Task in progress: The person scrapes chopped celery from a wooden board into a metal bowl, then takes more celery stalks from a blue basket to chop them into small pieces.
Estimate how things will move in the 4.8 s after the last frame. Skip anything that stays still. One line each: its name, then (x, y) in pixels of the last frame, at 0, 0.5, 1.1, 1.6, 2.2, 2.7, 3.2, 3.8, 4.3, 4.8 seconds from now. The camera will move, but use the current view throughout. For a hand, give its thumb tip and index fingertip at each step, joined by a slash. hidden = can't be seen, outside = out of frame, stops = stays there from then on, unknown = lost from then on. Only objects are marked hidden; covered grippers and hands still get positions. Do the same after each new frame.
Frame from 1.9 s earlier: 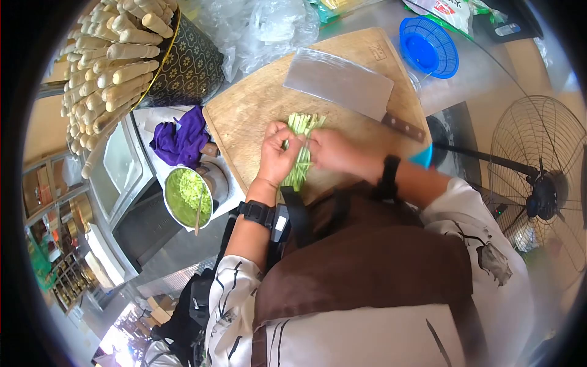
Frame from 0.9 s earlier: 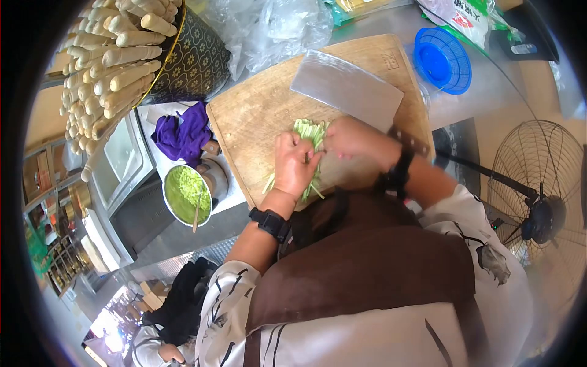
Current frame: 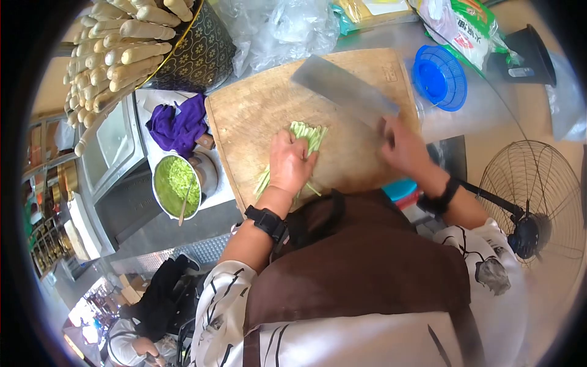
steel cleaver with wooden handle: (355, 98) (329, 142) (314, 130) (329, 145) (328, 146) (330, 149) (322, 143) (320, 143) (309, 136) (304, 136)
right hand: (387, 141)/(384, 120) (382, 167)/(374, 154) (361, 152)/(357, 147) (383, 169)/(379, 165) (381, 170)/(379, 166) (385, 172)/(384, 169) (375, 167)/(374, 165) (376, 169)/(376, 168) (357, 157)/(359, 158) (349, 160)/(351, 161)

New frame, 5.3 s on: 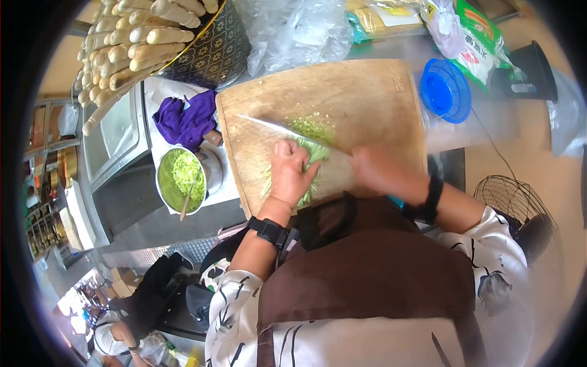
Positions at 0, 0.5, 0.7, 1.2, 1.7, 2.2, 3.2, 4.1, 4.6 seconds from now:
steel cleaver with wooden handle: (314, 141) (314, 141) (326, 148) (327, 135) (327, 145) (331, 145) (333, 146) (320, 143) (317, 151)
left hand: (319, 164)/(303, 164) (323, 167)/(308, 161) (322, 166)/(305, 160) (324, 170)/(305, 163) (321, 171)/(312, 171) (317, 165)/(314, 166) stops
right hand: (358, 164)/(358, 166) (357, 165)/(361, 167) (370, 172)/(376, 170) (370, 169)/(373, 166) (371, 175)/(374, 171) (371, 174)/(374, 173) (379, 178)/(379, 173) (361, 166)/(368, 169) (370, 177)/(373, 178)

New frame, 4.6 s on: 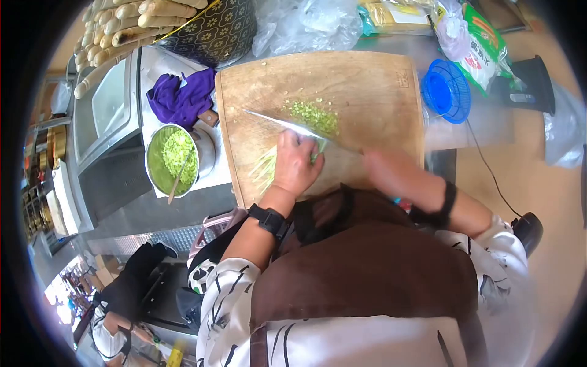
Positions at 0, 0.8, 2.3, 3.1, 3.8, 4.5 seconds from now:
steel cleaver with wooden handle: (319, 137) (312, 130) (327, 145) (305, 139) (297, 135) (293, 132)
right hand: (372, 167)/(374, 168) (357, 157)/(358, 159) (381, 173)/(384, 175) (352, 162)/(357, 164) (342, 159)/(347, 163) (339, 154)/(344, 158)

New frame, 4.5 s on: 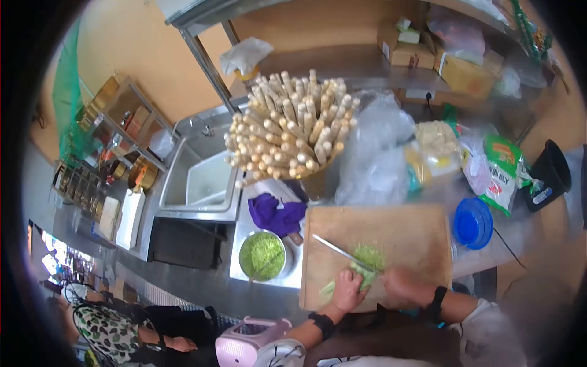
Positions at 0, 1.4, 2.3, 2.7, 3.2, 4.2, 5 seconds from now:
steel cleaver with wooden handle: (355, 261) (369, 257) (377, 268) (368, 252) (373, 255) (368, 259) (368, 263)
bunch of thin celery strips: (349, 280) (353, 274) (350, 277) (356, 270) (348, 267) (352, 275) (349, 276)
left hand: (367, 288)/(361, 277) (369, 277)/(364, 270) (368, 277)/(365, 268) (374, 277)/(368, 267) (363, 272)/(358, 264) (369, 279)/(365, 273) (364, 282)/(362, 272)
right hand: (384, 278)/(387, 282) (400, 281)/(401, 283) (417, 291)/(416, 290) (394, 267)/(398, 269) (400, 273)/(403, 272) (394, 279)/(399, 284) (402, 284)/(404, 286)

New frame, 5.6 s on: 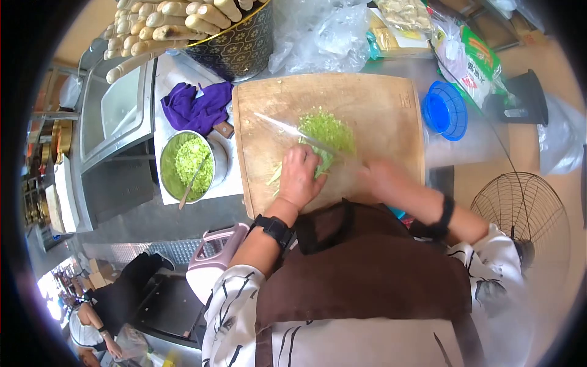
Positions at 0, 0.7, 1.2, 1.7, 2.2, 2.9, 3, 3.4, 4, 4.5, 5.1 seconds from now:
steel cleaver with wooden handle: (323, 147) (326, 149) (335, 162) (314, 146) (324, 157) (316, 151) (316, 150) (324, 135) (320, 132) (320, 135) (329, 133)
bunch of thin celery strips: (302, 168) (301, 169) (301, 173) (302, 171) (301, 173) (301, 172) (303, 171) (297, 167) (292, 155) (296, 152) (291, 153)
left hand: (321, 175)/(317, 162) (320, 177)/(319, 167) (321, 178)/(319, 170) (322, 177)/(318, 172) (321, 178)/(317, 171) (322, 178)/(318, 171) (322, 180)/(317, 173) (312, 180)/(311, 171) (305, 173)/(305, 163) (307, 172)/(307, 160) (301, 170)/(300, 160)
right hand: (366, 176)/(370, 180) (369, 177)/(375, 180) (383, 190)/(385, 191) (353, 173)/(357, 176) (376, 189)/(378, 189) (353, 177)/(362, 182) (348, 174)/(356, 178) (349, 167)/(358, 171) (349, 164)/(355, 167) (345, 164)/(350, 166) (342, 169)/(347, 168)

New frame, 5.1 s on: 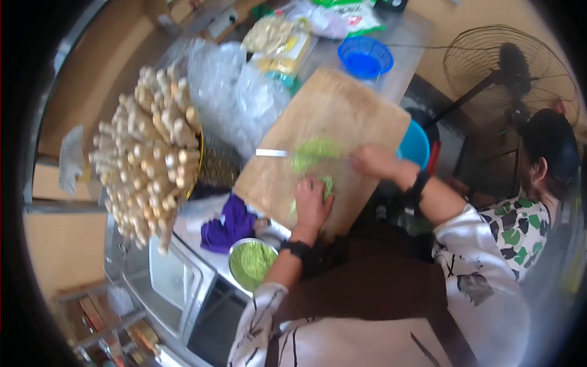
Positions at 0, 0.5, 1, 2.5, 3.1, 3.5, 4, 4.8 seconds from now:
steel cleaver with wooden handle: (319, 157) (317, 152) (314, 158) (327, 131) (331, 132) stops
left hand: (330, 196)/(322, 191) (327, 200)/(316, 190) (325, 196)/(320, 195) (290, 192)/(285, 201) (318, 197)/(306, 202) (320, 202)/(313, 202) stops
right hand: (351, 167)/(353, 163) (348, 165)/(352, 163) (347, 166)/(352, 164) (356, 135)/(366, 129) (320, 192)/(328, 198) (320, 193)/(323, 200) (331, 171)/(335, 175) (358, 156)/(358, 154)

